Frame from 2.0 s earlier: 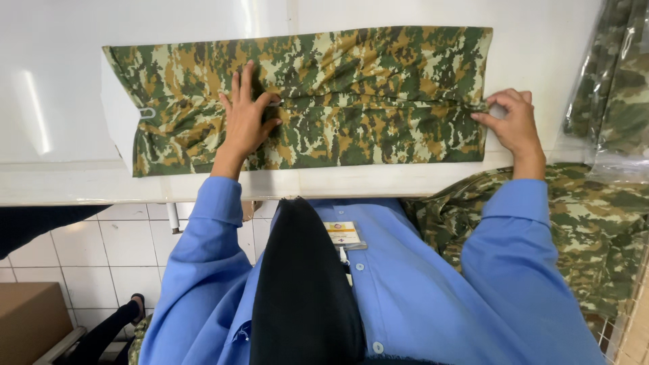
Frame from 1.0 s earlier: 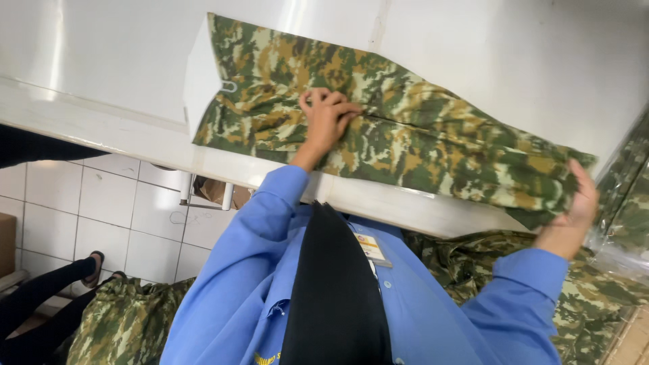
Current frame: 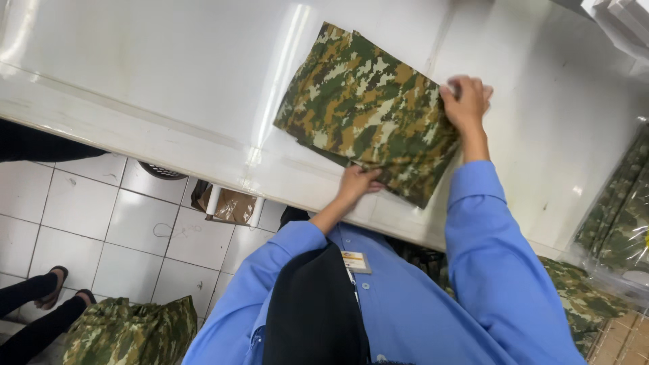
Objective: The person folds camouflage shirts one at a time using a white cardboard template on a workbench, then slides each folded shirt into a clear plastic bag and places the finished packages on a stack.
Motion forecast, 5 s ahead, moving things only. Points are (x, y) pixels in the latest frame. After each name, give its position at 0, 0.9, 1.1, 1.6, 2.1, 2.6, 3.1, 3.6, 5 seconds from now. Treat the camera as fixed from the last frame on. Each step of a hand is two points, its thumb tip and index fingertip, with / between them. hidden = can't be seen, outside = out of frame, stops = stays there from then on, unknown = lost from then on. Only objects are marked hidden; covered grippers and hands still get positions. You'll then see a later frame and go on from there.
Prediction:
camouflage shirt folded around white cardboard: (370, 114) (338, 150) (338, 144) (337, 142) (339, 140) (335, 143) (338, 146) (336, 151) (410, 113)
left hand: (381, 172)/(375, 172) (298, 99)/(284, 108) (293, 82)/(284, 86) (285, 67)/(278, 85) (287, 78)/(282, 84) (285, 82)/(280, 73) (297, 94)/(295, 74) (292, 91)/(290, 89) (373, 186)/(384, 159)
right hand: (433, 87)/(442, 78) (379, 91)/(388, 100) (393, 82)/(396, 87) (386, 77)/(388, 89) (392, 75)/(394, 76) (386, 89)/(383, 85) (384, 95)/(385, 77) (393, 94)/(395, 89) (396, 164)/(418, 141)

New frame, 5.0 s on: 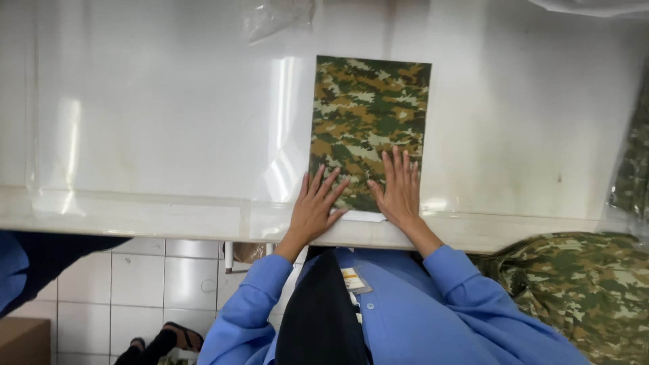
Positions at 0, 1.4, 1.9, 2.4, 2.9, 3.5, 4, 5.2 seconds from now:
camouflage shirt folded around white cardboard: (370, 134) (372, 153) (369, 155) (373, 158) stops
clear plastic bag with yellow emblem: hidden outside outside (568, 96) (327, 143) (311, 146) (309, 153) (319, 153)
left hand: (353, 212)/(355, 185) (383, 242)/(385, 212) (377, 248)/(384, 220) (431, 198)/(401, 149) (275, 128)/(243, 94) (370, 203)/(357, 176) (374, 182)/(371, 181) (349, 230)/(326, 216)
right hand: (371, 185)/(386, 157) outside outside (434, 115)/(427, 119) (394, 184)/(388, 178) (395, 172)/(395, 171) (381, 191)/(386, 191) (376, 194)/(369, 170)

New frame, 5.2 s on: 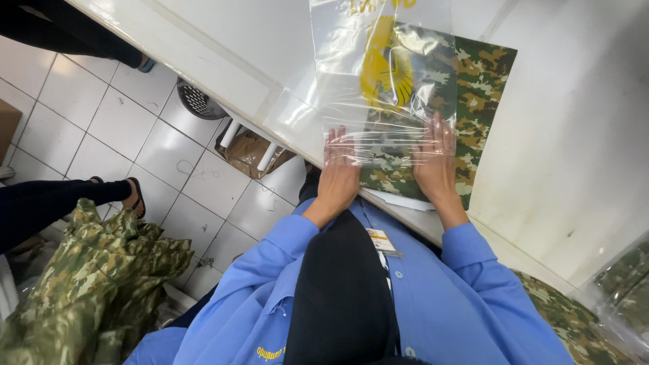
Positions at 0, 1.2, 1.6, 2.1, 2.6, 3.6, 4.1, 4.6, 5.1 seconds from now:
camouflage shirt folded around white cardboard: (431, 117) (431, 117) (432, 112) (434, 140) (425, 137) (408, 121) (408, 121) (402, 70) (344, 83)
clear plastic bag with yellow emblem: (385, 76) outside outside outside outside (435, 7) (409, 101) (389, 54) (327, 70)
left hand: (368, 169)/(354, 144) (374, 27)/(382, 4) (401, 69)/(394, 42) (457, 66)/(479, 33) (511, 56)/(513, 55) (352, 85)/(350, 87) (330, 184)/(325, 184) (396, 173)/(389, 160) (433, 105)/(433, 105)
right hand: (412, 151)/(421, 123) (430, 10)/outside (451, 43)/(458, 7) (486, 103)/(502, 101) (484, 97)/(477, 98) (471, 117)/(473, 114) (446, 209)/(444, 203) (430, 162)/(438, 163) (399, 159)/(412, 144)

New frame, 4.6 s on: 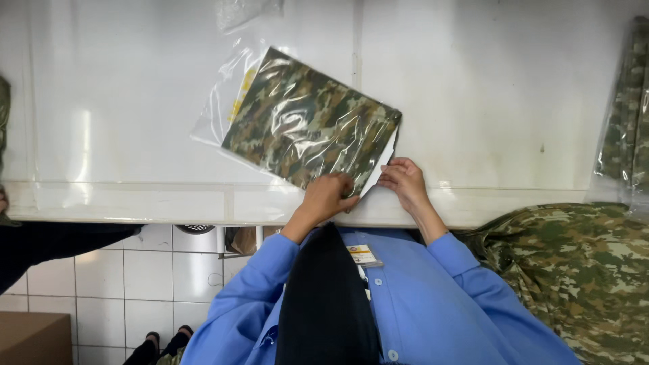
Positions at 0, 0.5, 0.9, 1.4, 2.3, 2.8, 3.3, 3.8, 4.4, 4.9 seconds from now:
camouflage shirt folded around white cardboard: (312, 124) (279, 157) (290, 127) (310, 112) (287, 159) (294, 157) (308, 162) (367, 169) (513, 164) (436, 155)
clear plastic bag with yellow emblem: (294, 120) (257, 157) (277, 125) (309, 117) (293, 158) (304, 157) (319, 166) (381, 174) (540, 179) (452, 165)
left hand: (357, 201)/(347, 194) (351, 133)/(352, 132) (390, 153)/(390, 157) (330, 200)/(328, 192) (351, 219)/(359, 195) (360, 233)/(380, 223) (356, 251)/(374, 247) (378, 255)/(396, 250) (468, 161)/(473, 153) (398, 178)/(393, 170)
right hand: (383, 173)/(390, 169) (359, 184)/(362, 165) (339, 178)/(337, 172) (364, 177)/(369, 178) (331, 146)/(336, 121) (386, 163)/(404, 162) (377, 180)/(391, 188) (427, 197)/(431, 189) (605, 280)/(585, 264) (474, 242)/(464, 246)

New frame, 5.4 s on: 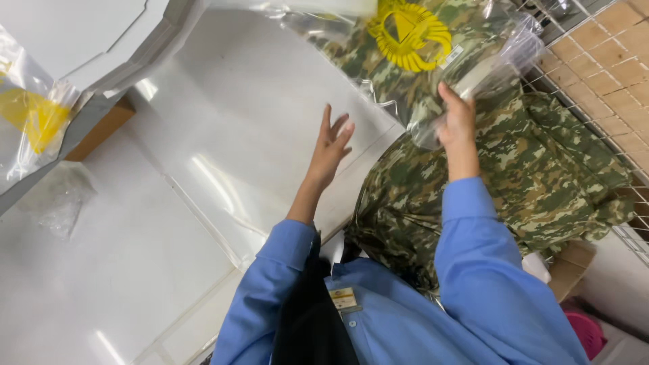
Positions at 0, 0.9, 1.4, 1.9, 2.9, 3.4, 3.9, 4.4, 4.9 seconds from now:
camouflage shirt folded around white cardboard: (421, 51) (415, 79) stops
clear plastic bag with yellow emblem: (426, 51) (400, 53) stops
camouflage shirt: (502, 172) (467, 196) (454, 192) (454, 202) (200, 301) (218, 232) (234, 255) (218, 247) (235, 221)
left hand: (352, 132)/(326, 119) (370, 201)/(367, 197) (384, 238)/(399, 235) (408, 248)/(425, 253) outside (312, 276)/(308, 243) (198, 237)/(181, 222) (148, 227)/(129, 217) (139, 205)/(122, 198)
right hand: (430, 91)/(441, 87) (502, 132)/(499, 133) (450, 249)/(457, 244) (449, 266)/(470, 262) (160, 186)/(148, 193) unknown

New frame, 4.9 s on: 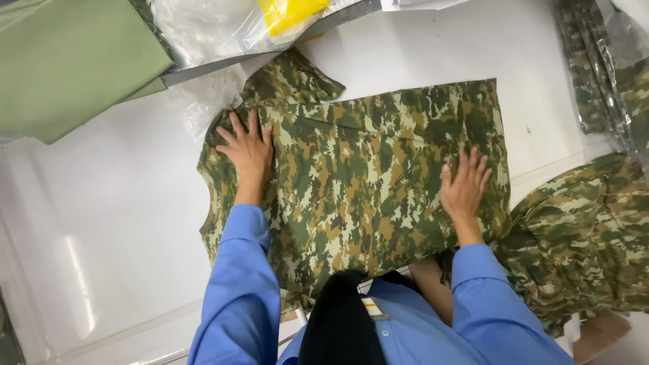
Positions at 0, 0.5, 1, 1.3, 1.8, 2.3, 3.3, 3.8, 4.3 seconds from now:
camouflage shirt: (355, 182) (357, 167) (358, 175) (355, 178) (358, 165) (373, 181) (396, 215) stops
left hand: (273, 127)/(253, 112) (306, 87)/(285, 79) (287, 271)/(258, 268) (267, 204)/(239, 190) (247, 154)/(220, 139) (341, 198)/(320, 173) (428, 267)/(407, 241) (534, 345)/(523, 298) (475, 277)/(402, 209)
right hand: (444, 170)/(460, 154) (431, 86)/(436, 70) (470, 141)/(470, 121) (464, 136)/(466, 118) (424, 86)/(429, 61) (473, 12)/outside outside outside (488, 132)/(476, 115)

